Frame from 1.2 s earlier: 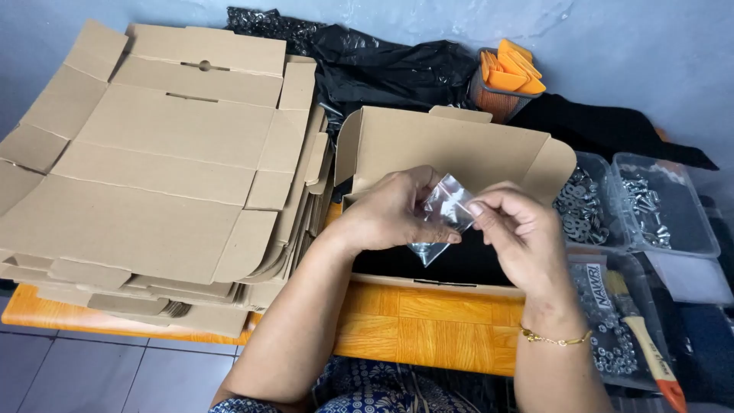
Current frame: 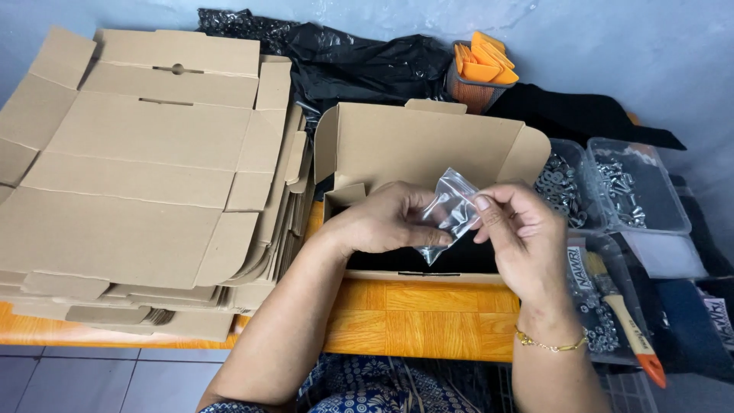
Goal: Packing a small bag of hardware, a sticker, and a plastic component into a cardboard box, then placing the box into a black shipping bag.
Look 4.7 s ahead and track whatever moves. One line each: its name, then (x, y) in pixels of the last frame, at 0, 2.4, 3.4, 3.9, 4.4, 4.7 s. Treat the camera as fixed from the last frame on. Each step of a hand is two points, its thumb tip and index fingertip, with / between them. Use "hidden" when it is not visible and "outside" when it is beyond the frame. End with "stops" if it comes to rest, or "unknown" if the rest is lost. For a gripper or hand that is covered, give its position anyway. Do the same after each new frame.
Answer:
small clear zip bag of hardware: (448, 213) (436, 196) (434, 196) (438, 198) (438, 199) (438, 213)
white NAWRI sticker: hidden hidden hidden hidden (712, 280) (548, 234)
left hand: (460, 255)/(456, 235) (460, 217)/(435, 189) (457, 218)/(433, 189) (458, 221)/(436, 193) (464, 224)/(437, 197) (469, 230)/(453, 209)

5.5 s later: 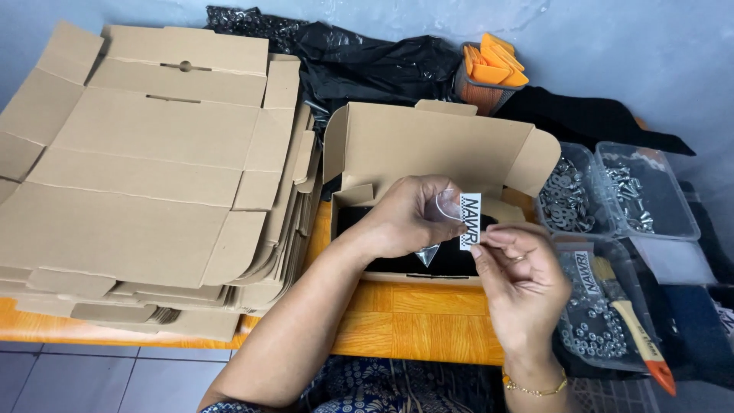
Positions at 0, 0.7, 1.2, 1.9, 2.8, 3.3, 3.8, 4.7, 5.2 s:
small clear zip bag of hardware: (440, 218) (458, 217) (464, 221) (452, 209) (465, 224) (466, 222) (466, 226) (461, 231) (464, 221)
white NAWRI sticker: (470, 221) (510, 223) (465, 225) (456, 204) (466, 228) (469, 217) (463, 224) (455, 236) (456, 227)
left hand: (462, 231)/(460, 219) (457, 235)/(469, 201) (456, 234)/(460, 213) (475, 238)/(464, 181) (457, 264)/(471, 234) (462, 257)/(468, 223) (468, 232)/(476, 229) (470, 219)/(479, 218) (467, 206)/(469, 205)
right hand: (474, 251)/(492, 237) (527, 228)/(524, 211) (487, 227)/(472, 206) (465, 202)/(456, 171) (477, 208)/(472, 188) (479, 218)/(484, 206) (481, 213)/(484, 192) (482, 226)/(479, 220) (486, 219)/(489, 213)

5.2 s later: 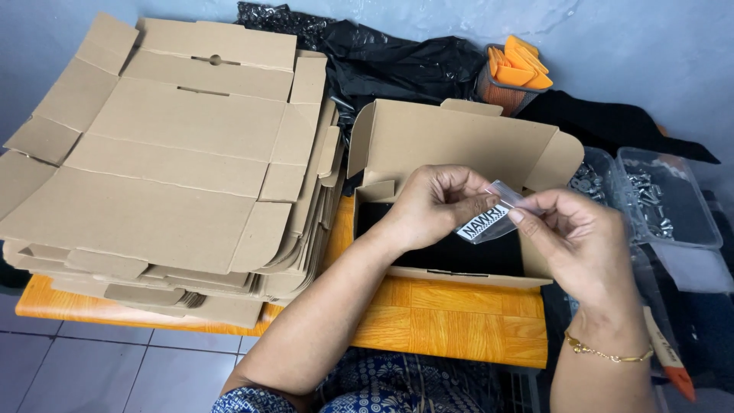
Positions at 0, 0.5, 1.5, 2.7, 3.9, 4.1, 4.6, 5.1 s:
small clear zip bag of hardware: (491, 217) (484, 224) (484, 216) (480, 206) (452, 223) stops
white NAWRI sticker: (483, 223) (478, 229) (467, 226) (474, 205) (448, 219) (447, 222) stops
left hand: (496, 202)/(497, 201) (495, 211)/(491, 212) (496, 211)/(503, 193) (462, 218)/(465, 184) (421, 216)/(434, 211) (420, 218)/(433, 218) (419, 205)/(424, 208) (422, 222)/(428, 226)
right hand: (514, 215)/(516, 210) (505, 215)/(504, 214) (505, 203)/(503, 198) (503, 212)/(505, 205) (460, 228)/(460, 209) (461, 229)/(459, 213) (467, 231)/(467, 214) (464, 243)/(462, 241)

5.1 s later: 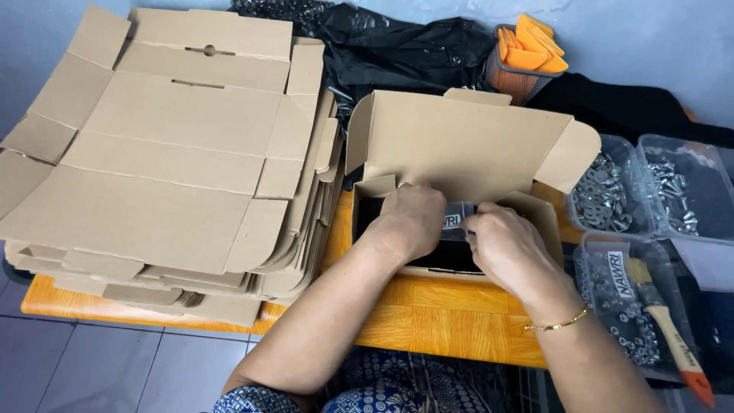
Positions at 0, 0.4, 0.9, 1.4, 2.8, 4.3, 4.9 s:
orange plastic scraper: hidden hidden hidden hidden (528, 38) (458, 253) (459, 255)
left hand: (423, 218)/(429, 221) (426, 219)/(425, 192) (417, 205)/(425, 191) (444, 193)/(447, 188) (462, 193)/(457, 180) (418, 240)/(420, 238) (413, 245)/(423, 218)
right hand: (466, 240)/(465, 237) (469, 235)/(477, 218) (471, 230)/(481, 203) (485, 208)/(478, 198) (534, 42)/(536, 40) (482, 249)/(473, 230) (486, 258)/(484, 229)

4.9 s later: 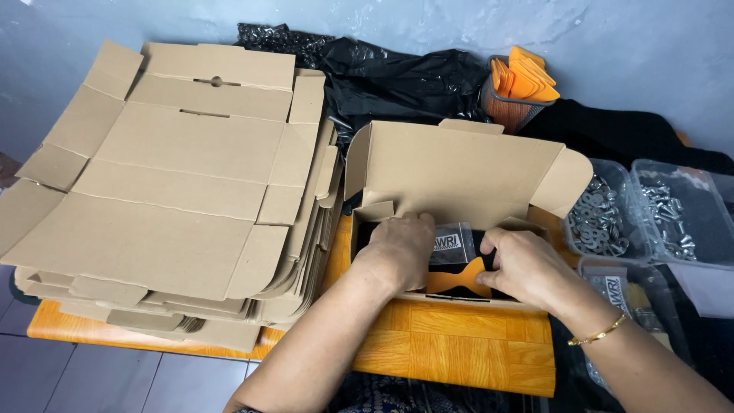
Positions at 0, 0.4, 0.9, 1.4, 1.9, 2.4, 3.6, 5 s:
black plastic shipping bag: (405, 81) (405, 81) (405, 81) (405, 81) (405, 81) (405, 81) (405, 81) (364, 78)
left hand: (411, 269)/(420, 242) (407, 265)/(421, 240) (411, 265)/(422, 243) (410, 260)/(421, 242) (416, 263)/(426, 234) (397, 169)/(377, 148) (375, 201)/(363, 154) (420, 189)/(404, 156)
right hand: (483, 282)/(481, 253) (475, 280)/(475, 255) (476, 255)/(479, 242) (482, 276)/(481, 259) (486, 246)/(495, 232) (587, 185)/(616, 164) (565, 210)/(575, 215) (377, 107)/(394, 101)

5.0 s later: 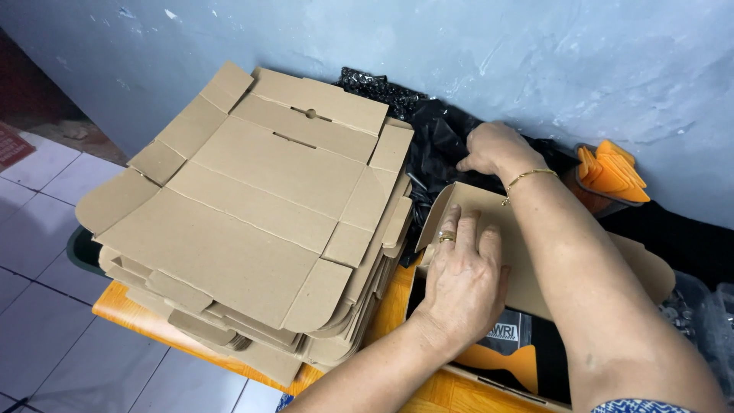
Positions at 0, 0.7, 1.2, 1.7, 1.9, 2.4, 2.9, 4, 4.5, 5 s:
black plastic shipping bag: (453, 140) (485, 129) (530, 141) (516, 228) (525, 239) (526, 310) (557, 301) (582, 332) (579, 339) (568, 338)
left hand: (500, 267)/(491, 231) (504, 266)/(490, 245) (436, 200)/(496, 209) (483, 228)/(479, 213) (501, 244)/(496, 233) (495, 307)/(504, 297) (482, 284)/(488, 283) (466, 282)/(463, 258) (458, 265)/(447, 264) (430, 275)/(442, 275)
right hand: (457, 168)/(474, 165) (503, 107)/(503, 112) (597, 160)/(605, 165) (621, 275)/(621, 270) (640, 248)/(630, 248) (704, 254)/(618, 237) (651, 327)/(610, 300) (659, 397)/(647, 365) outside (694, 377)/(700, 395)

